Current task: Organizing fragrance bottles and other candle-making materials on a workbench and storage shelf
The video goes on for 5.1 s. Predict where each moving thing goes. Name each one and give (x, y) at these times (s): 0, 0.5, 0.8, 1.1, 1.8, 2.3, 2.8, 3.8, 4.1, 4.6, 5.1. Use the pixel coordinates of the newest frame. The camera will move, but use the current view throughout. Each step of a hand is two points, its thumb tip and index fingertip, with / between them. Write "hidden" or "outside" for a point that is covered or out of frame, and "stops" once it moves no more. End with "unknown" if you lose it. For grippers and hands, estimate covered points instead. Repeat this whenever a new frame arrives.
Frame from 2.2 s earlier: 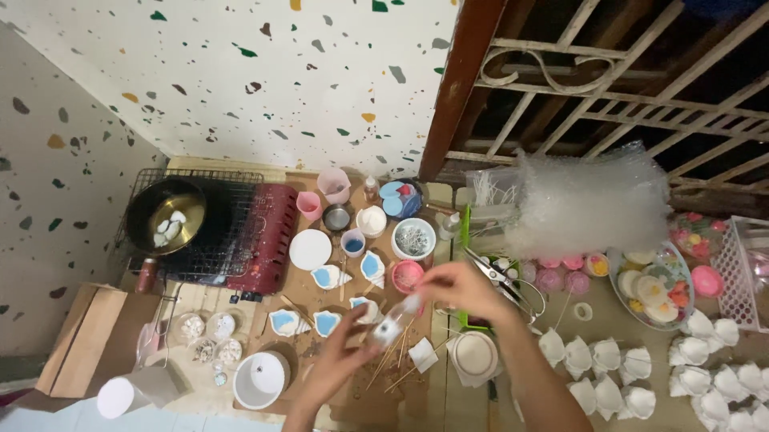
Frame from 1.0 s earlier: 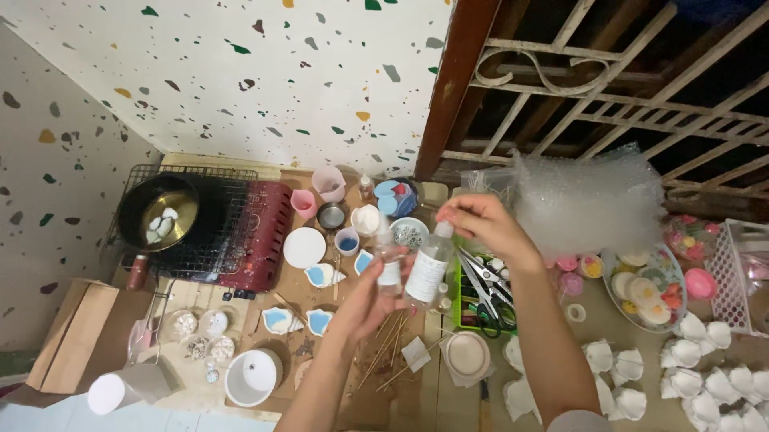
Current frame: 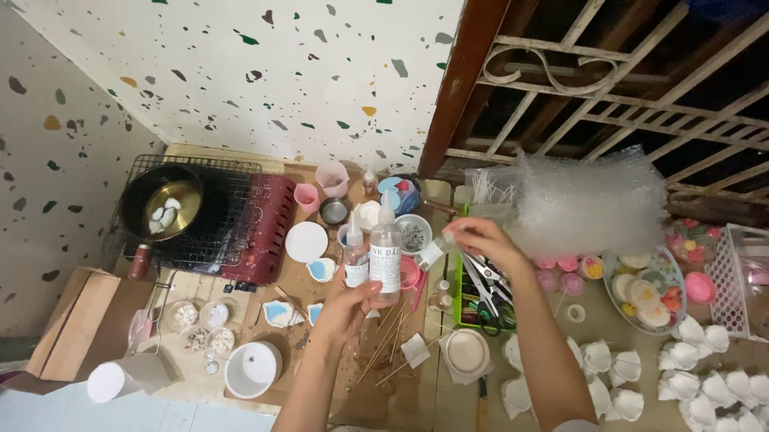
small clear nozzle bottle with white label: (356, 260) (359, 262) (368, 264) (386, 268) (373, 269) (353, 272) (349, 271) (371, 295) (343, 291) (311, 297) (291, 302)
large clear fragrance bottle with printed label: (384, 256) (389, 257) (396, 256) (416, 275) (403, 270) (383, 269) (379, 270) (398, 311) (370, 310) (341, 311) (320, 313)
small clear nozzle bottle with white label: (435, 251) (438, 267) (435, 278) (400, 286) (388, 289) (366, 288) (362, 287) (370, 322) (342, 324) (313, 328) (292, 336)
small clear fragrance bottle with white label: (441, 288) (441, 288) (441, 288) (441, 288) (440, 295) (430, 267) (438, 258) hidden hidden hidden hidden
small bottle of yellowish oil: (443, 304) (443, 304) (443, 304) (443, 304) (443, 304) (443, 304) (443, 304) (443, 304) (444, 300) (457, 284) (451, 267)
left hand: (379, 285)/(371, 256) (384, 287)/(375, 249) (392, 289)/(383, 255) (390, 293)/(394, 260) (386, 307)/(382, 269) (367, 308)/(363, 273) (361, 308)/(359, 274) (365, 344)/(392, 284) (331, 347)/(365, 290) (302, 355)/(339, 300) (277, 384)/(316, 334)
right hand: (456, 236)/(450, 230) (461, 246)/(448, 243) (453, 252)/(441, 249) (418, 264)/(409, 257) (442, 286)/(446, 285) (458, 240)/(465, 257) (452, 245)/(465, 259) (433, 262)/(427, 254) (446, 301)/(446, 285) (467, 240)/(482, 255) (463, 231)/(483, 248)

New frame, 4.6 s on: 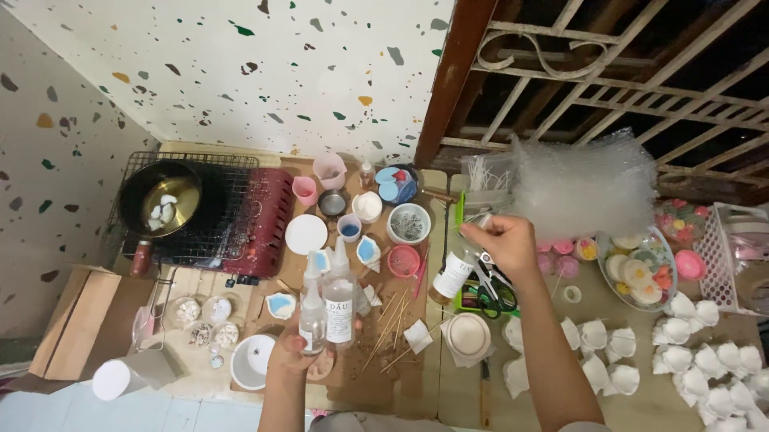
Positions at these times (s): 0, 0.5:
small clear nozzle bottle with white label: (309, 292) (288, 297)
large clear fragrance bottle with printed label: (340, 305) (318, 308)
small clear nozzle bottle with white label: (312, 323) (290, 331)
small bottle of yellowish oil: (454, 274) (448, 257)
left hand: (302, 350)/(336, 294) (278, 379)/(314, 329)

